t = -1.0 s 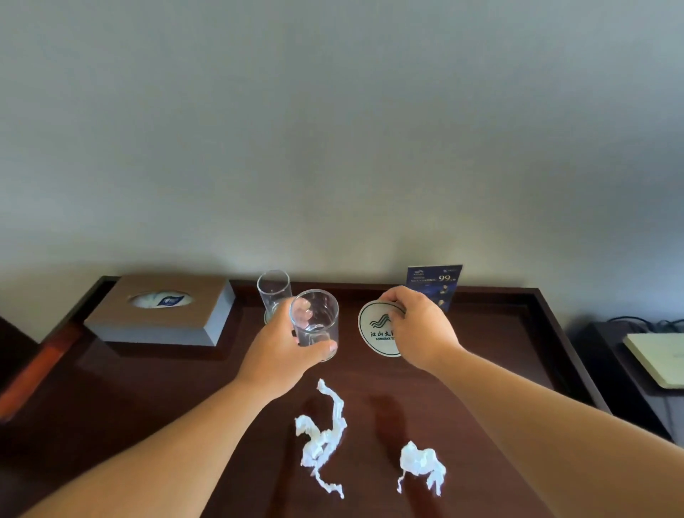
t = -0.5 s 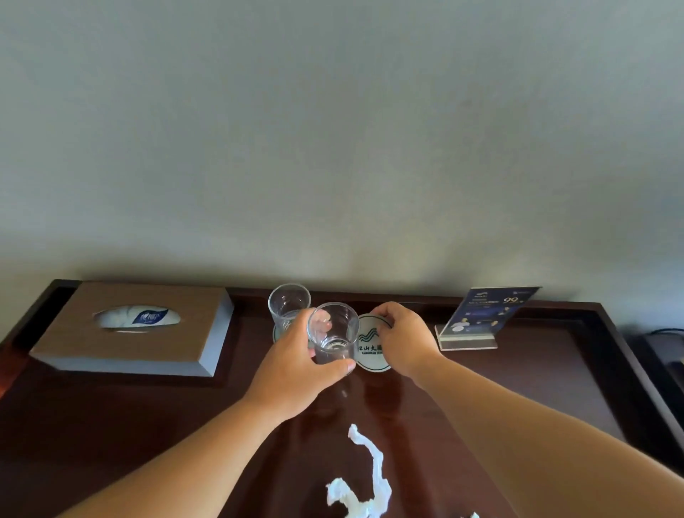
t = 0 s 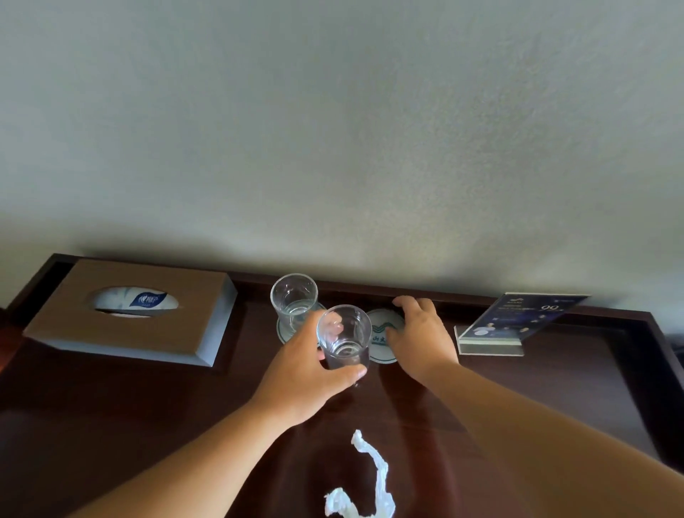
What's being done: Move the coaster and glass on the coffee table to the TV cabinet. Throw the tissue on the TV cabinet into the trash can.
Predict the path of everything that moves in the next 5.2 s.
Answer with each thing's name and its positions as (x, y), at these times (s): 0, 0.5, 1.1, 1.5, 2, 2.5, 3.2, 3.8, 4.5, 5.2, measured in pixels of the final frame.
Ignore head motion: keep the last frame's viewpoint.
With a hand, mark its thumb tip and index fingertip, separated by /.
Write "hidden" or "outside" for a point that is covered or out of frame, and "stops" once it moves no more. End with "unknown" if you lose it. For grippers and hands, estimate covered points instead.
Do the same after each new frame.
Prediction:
clear drinking glass: (345, 337) (359, 334) (385, 309) (389, 309) (387, 312) (387, 312) (387, 312) (387, 312) (387, 312) hidden
long twisted white tissue: (369, 494) (369, 494) (369, 494) (369, 494) (369, 494) (369, 494) (373, 507) outside outside hidden
left hand: (364, 372)/(347, 323) (380, 368)/(361, 319) (402, 335)/(381, 294) (406, 333)/(381, 294) (393, 348)/(361, 303) (392, 439)/(384, 390) outside/(394, 482) outside outside unknown
right hand: (389, 327)/(394, 301) (378, 352)/(382, 324) (401, 360)/(401, 331) (409, 362)/(405, 336) (417, 364)/(411, 344) (445, 420)/(439, 396) outside/(470, 514) outside outside unknown

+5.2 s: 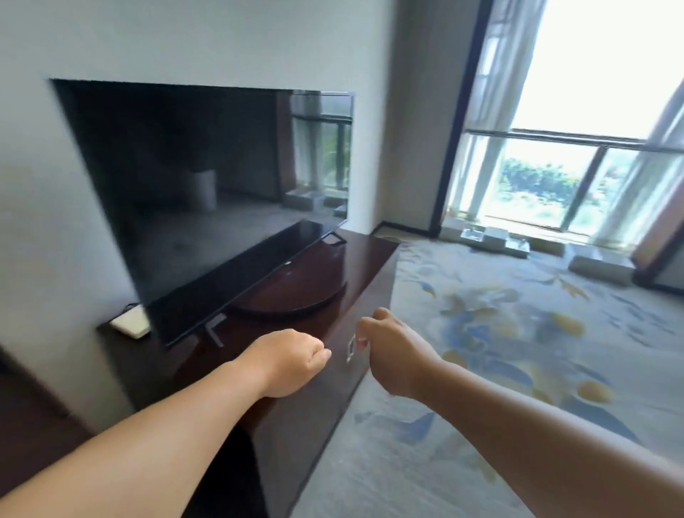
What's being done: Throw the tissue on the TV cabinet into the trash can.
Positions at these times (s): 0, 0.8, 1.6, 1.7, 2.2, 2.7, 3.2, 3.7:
long twisted white tissue: hidden hidden hidden hidden (381, 203) (365, 205) (347, 217) (350, 216)
small crumpled white tissue: (353, 346) hidden hidden hidden (396, 184) (373, 195) (354, 207) (354, 210)
left hand: (328, 346)/(300, 364) (439, 237)/(440, 243) (426, 204)/(426, 205) (413, 202)/(416, 202) (376, 194)/(378, 193) (365, 202)/(363, 202) (347, 215)/(343, 215) (345, 213)/(340, 214)
right hand: (372, 346)/(357, 337) (476, 237)/(460, 237) (455, 195)/(444, 196) (446, 193)/(434, 193) (398, 184)/(393, 185) (374, 193)/(370, 192) (354, 204)/(351, 205) (353, 204)/(350, 204)

